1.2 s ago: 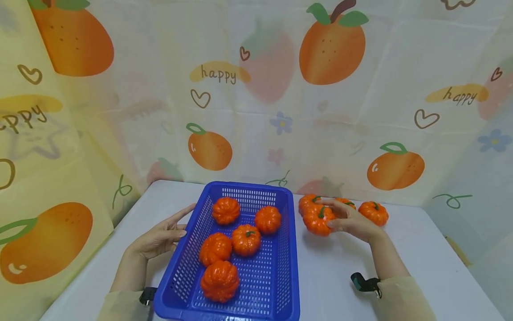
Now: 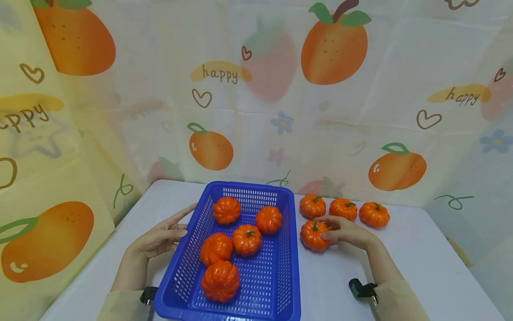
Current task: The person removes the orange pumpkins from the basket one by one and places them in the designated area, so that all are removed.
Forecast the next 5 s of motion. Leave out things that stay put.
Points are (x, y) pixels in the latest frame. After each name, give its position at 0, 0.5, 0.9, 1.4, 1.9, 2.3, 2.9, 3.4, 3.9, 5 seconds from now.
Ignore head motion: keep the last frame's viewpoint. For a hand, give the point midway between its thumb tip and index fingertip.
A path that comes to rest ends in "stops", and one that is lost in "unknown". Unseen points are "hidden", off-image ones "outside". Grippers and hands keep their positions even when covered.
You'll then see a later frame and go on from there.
small orange pumpkin: (220, 281) (220, 281) (220, 281) (220, 281) (220, 281) (220, 281) (220, 281) (221, 282) (230, 292) (237, 254)
right hand: (313, 228) (315, 229) (319, 226) (319, 220) (296, 219) (268, 232) (227, 264) (219, 278) (222, 289) (231, 248)

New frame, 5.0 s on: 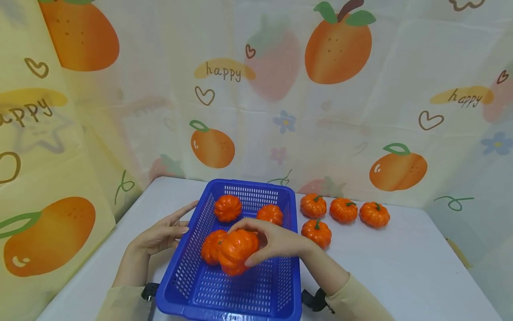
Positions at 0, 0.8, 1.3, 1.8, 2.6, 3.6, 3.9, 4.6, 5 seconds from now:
small orange pumpkin: (238, 251) (264, 223) (291, 209) (325, 201) (354, 215) (351, 239) stops
right hand: (232, 246) (264, 217) (291, 213) (325, 207) (350, 220) (350, 244) (352, 244) (354, 238) (356, 225)

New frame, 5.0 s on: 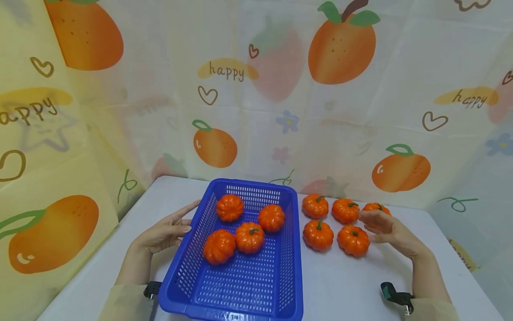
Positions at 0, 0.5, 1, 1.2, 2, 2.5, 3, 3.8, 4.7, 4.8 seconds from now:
small orange pumpkin: (249, 237) (249, 237) (249, 237) (249, 237) (249, 237) (249, 240) (250, 245) (249, 239) (269, 211) (274, 207)
right hand: (358, 225) (343, 214) (307, 209) (291, 210) (244, 224) (243, 235) (244, 244) (243, 239) (262, 207) (268, 203)

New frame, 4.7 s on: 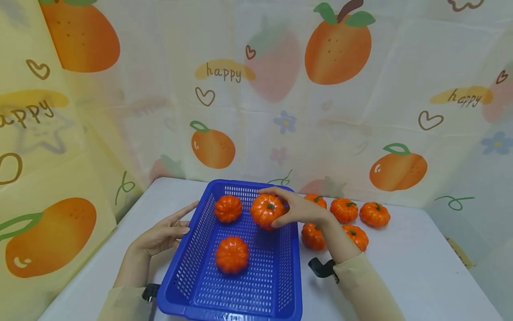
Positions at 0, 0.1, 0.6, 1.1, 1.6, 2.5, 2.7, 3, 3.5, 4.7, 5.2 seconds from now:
small orange pumpkin: (267, 211) (273, 208) (312, 199) (350, 202) (380, 212) (385, 237) (385, 239) stops
right hand: (261, 207) (266, 204) (304, 196) (344, 197) (375, 208) (380, 234) (380, 236) (380, 237) (381, 237) (334, 205) (288, 213)

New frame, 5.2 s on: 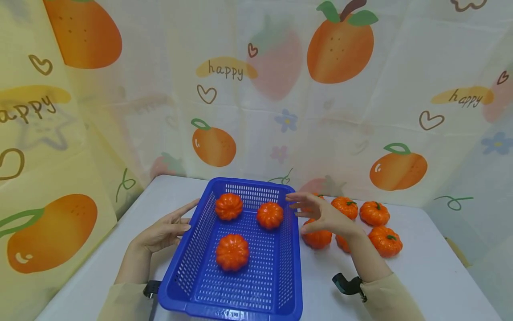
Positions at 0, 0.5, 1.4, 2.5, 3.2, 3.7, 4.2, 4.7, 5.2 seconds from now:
small orange pumpkin: (232, 252) (232, 252) (231, 254) (238, 240) (264, 214) (291, 212) (318, 221) (329, 246) (325, 268)
right hand: (288, 211) (251, 223) (226, 249) (231, 242) (260, 210) (293, 211) (318, 217) (326, 244) (326, 267)

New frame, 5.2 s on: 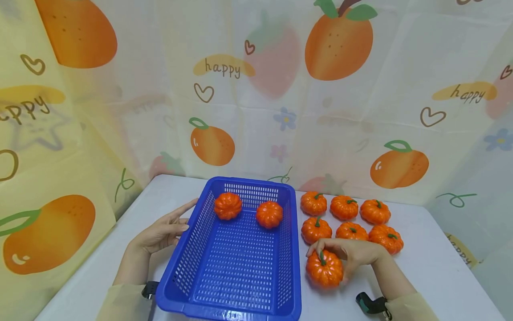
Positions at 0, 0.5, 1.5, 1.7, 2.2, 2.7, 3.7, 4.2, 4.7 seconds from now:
small orange pumpkin: (269, 215) (269, 215) (269, 215) (269, 215) (269, 215) (269, 215) (254, 222) (253, 226) (250, 219)
right hand: (325, 267) (322, 268) (323, 252) (322, 242) (302, 210) (261, 197) (244, 219) (246, 225) (244, 217)

